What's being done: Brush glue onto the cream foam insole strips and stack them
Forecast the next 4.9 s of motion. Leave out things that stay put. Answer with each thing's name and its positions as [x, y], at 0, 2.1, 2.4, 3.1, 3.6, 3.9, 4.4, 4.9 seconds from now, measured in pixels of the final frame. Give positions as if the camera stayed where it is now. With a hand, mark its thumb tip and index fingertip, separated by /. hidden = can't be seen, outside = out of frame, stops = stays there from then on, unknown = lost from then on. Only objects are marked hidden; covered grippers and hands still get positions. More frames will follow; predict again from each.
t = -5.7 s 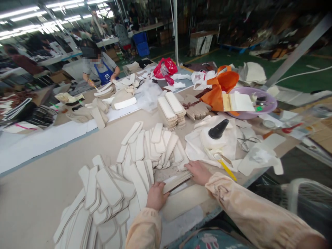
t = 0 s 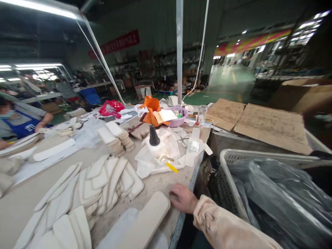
yellow glue brush: [171, 166] [172, 158] [170, 157] [184, 172] [160, 239] outside outside [153, 233]
right hand: [172, 201]/[170, 195] [164, 159]/[167, 160] [162, 158]/[165, 157] [177, 174]/[178, 171] [154, 243]/[153, 242] outside outside [145, 239]/[146, 237]

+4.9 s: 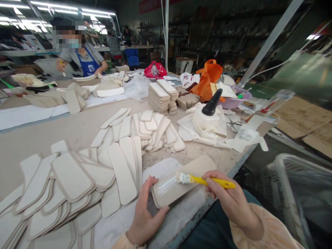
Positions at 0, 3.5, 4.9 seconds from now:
yellow glue brush: [206, 181] [253, 172] [251, 181]
left hand: [163, 203]/[149, 178] [164, 215]/[150, 181] [160, 201]/[147, 179]
right hand: [208, 180]/[203, 180] [283, 175]/[274, 179] [255, 179]/[248, 177]

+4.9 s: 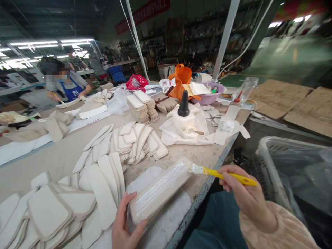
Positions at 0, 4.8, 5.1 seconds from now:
yellow glue brush: [223, 176] [218, 163] [214, 158]
cream foam insole strip: hidden [163, 188] [172, 181]
right hand: [225, 173]/[220, 172] [211, 160]/[210, 159] [204, 158]/[210, 157]

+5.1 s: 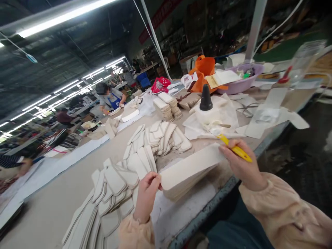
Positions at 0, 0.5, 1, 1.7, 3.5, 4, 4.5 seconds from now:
yellow glue brush: [234, 148] [218, 149] [216, 149] [215, 149] [216, 147] [206, 155] [197, 168]
cream foam insole strip: [192, 167] [188, 171] [188, 172] [187, 172] stops
left hand: [160, 175]/[162, 183] [162, 181]/[162, 187] [162, 181]/[162, 184] [167, 186]/[163, 180] unknown
right hand: [222, 148]/[230, 147] [207, 153]/[213, 153] [206, 153]/[212, 153] [206, 153]/[211, 153] [206, 154]/[210, 149] [199, 163]/[200, 160] [192, 181]/[195, 176]

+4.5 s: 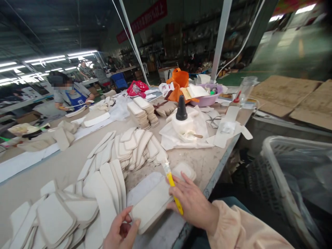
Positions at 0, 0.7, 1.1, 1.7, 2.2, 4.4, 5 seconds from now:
yellow glue brush: [173, 187] [196, 168] [197, 175] [206, 178] [208, 179] [209, 177] [204, 179]
cream foam insole strip: [161, 196] [157, 191] [162, 185] [170, 190] [169, 192] [160, 188] [153, 190]
left hand: [138, 218]/[132, 210] [122, 204]/[117, 201] [128, 176]/[124, 170] [135, 175]/[132, 167] [130, 175]/[129, 168] [120, 183]/[124, 173] [128, 186]/[125, 176]
right hand: [168, 206]/[170, 198] [190, 175]/[192, 173] [192, 183]/[197, 180] [196, 190]/[201, 180] [195, 190]/[203, 184] [194, 188]/[203, 179] [192, 189]/[201, 181]

